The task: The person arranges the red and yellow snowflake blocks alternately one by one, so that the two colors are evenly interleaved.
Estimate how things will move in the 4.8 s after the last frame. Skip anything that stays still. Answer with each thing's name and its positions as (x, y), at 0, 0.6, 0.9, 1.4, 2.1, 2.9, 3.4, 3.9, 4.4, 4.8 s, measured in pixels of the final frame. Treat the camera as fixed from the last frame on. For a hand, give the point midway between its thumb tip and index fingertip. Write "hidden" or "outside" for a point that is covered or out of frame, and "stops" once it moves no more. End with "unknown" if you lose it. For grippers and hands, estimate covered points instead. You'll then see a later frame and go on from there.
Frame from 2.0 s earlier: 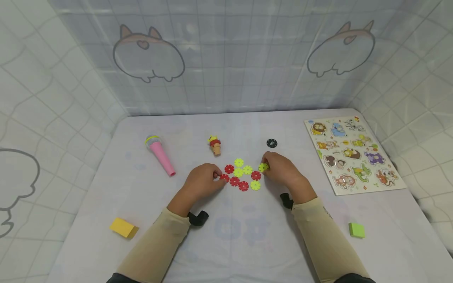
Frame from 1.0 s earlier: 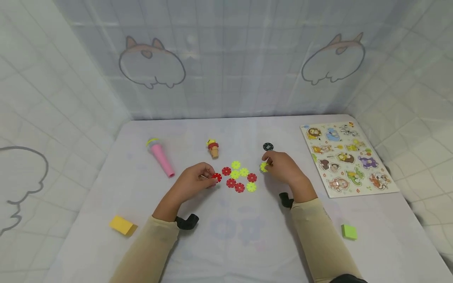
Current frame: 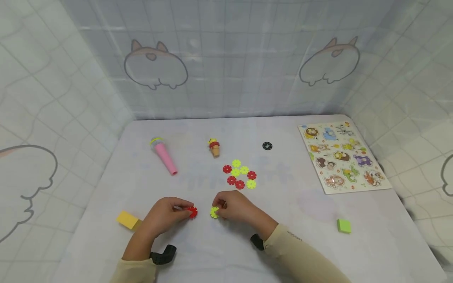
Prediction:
red snowflake block: (193, 212) (189, 215) (188, 220) (189, 221) (188, 220) hidden hidden hidden hidden hidden
yellow snowflake block: (214, 212) (205, 216) (200, 220) stops
red snowflake block: (227, 169) (227, 169) (227, 169) (227, 169) (227, 168) (225, 169) (221, 186) (216, 215) (210, 217) (209, 217)
left hand: (184, 212) (183, 219) (182, 224) (182, 224) (182, 224) (188, 222) stops
right hand: (208, 213) (199, 220) (196, 223) (195, 210) (222, 172) (221, 172) (217, 187) (210, 217) (205, 218) (204, 222)

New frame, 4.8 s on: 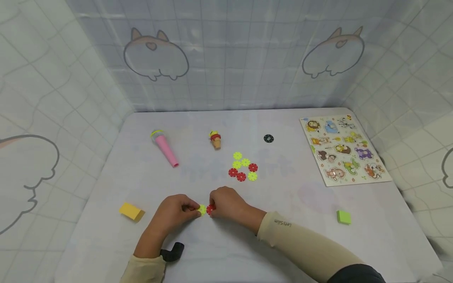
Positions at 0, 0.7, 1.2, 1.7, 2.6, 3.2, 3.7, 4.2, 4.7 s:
yellow snowflake block: (237, 156) (237, 156) (237, 157) (238, 156) (236, 184) (225, 209) stops
left hand: (192, 214) (192, 213) (205, 214) (206, 215) (205, 214) (205, 214) (205, 213) (205, 214) (218, 214)
right hand: (206, 214) (229, 167) (232, 158) (233, 156) (231, 184) (219, 210) (215, 211) (233, 181) (228, 171)

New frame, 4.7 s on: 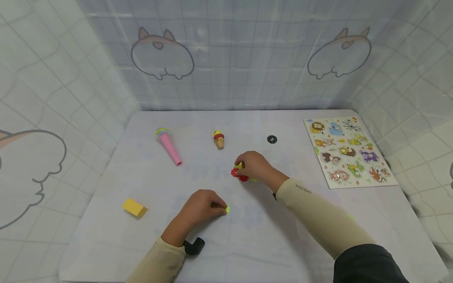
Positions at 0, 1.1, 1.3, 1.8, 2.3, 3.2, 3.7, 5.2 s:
red snowflake block: (235, 172) (247, 176) (249, 197) (237, 208) stops
yellow snowflake block: (239, 165) (239, 165) (239, 165) (239, 165) (239, 165) (239, 165) (239, 164) (250, 203)
left hand: (220, 213) (220, 212) (220, 212) (220, 212) (219, 212) (233, 211) stops
right hand: (230, 171) (243, 177) (244, 196) (233, 208) (229, 211) (240, 163) (233, 164) (245, 203)

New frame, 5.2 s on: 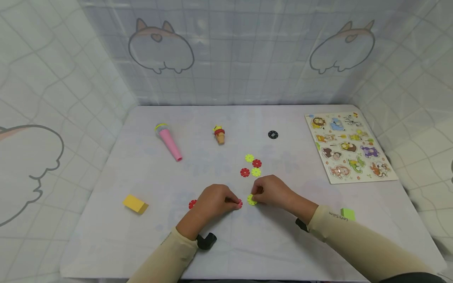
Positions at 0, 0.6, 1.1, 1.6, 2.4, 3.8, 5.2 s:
red snowflake block: (245, 172) (245, 172) (245, 172) (245, 172) (268, 179) (259, 202) (259, 202)
yellow snowflake block: (249, 158) (249, 158) (249, 158) (249, 158) (249, 158) (249, 158) (274, 200)
left hand: (234, 207) (234, 208) (237, 208) (242, 209) (242, 207) (241, 205) (245, 205)
right hand: (247, 199) (243, 201) (242, 171) (240, 174) (264, 180) (248, 161) (271, 200)

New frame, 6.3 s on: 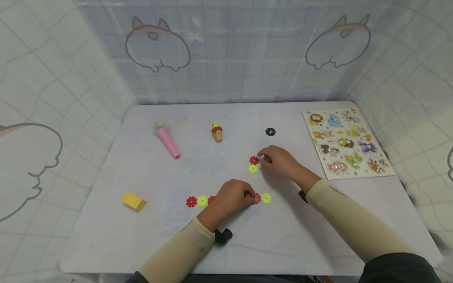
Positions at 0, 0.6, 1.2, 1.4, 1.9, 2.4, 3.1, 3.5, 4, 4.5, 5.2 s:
red snowflake block: (254, 160) (258, 162) (273, 166) (281, 188) (276, 196) stops
yellow snowflake block: (253, 168) (253, 168) (253, 168) (253, 168) (253, 168) (253, 168) (262, 165) (292, 188) (288, 198) stops
left hand: (251, 202) (251, 202) (251, 202) (250, 202) (250, 202) (251, 202) (251, 202) (251, 201) (251, 201) (250, 201) (224, 184)
right hand: (255, 162) (253, 164) (270, 167) (277, 187) (272, 198) (253, 171) (260, 165) (289, 189) (286, 198) (284, 195) (283, 194)

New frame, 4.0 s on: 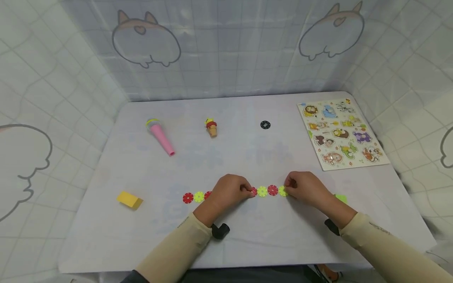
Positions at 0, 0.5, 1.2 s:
left hand: (247, 196) (246, 196) (219, 180)

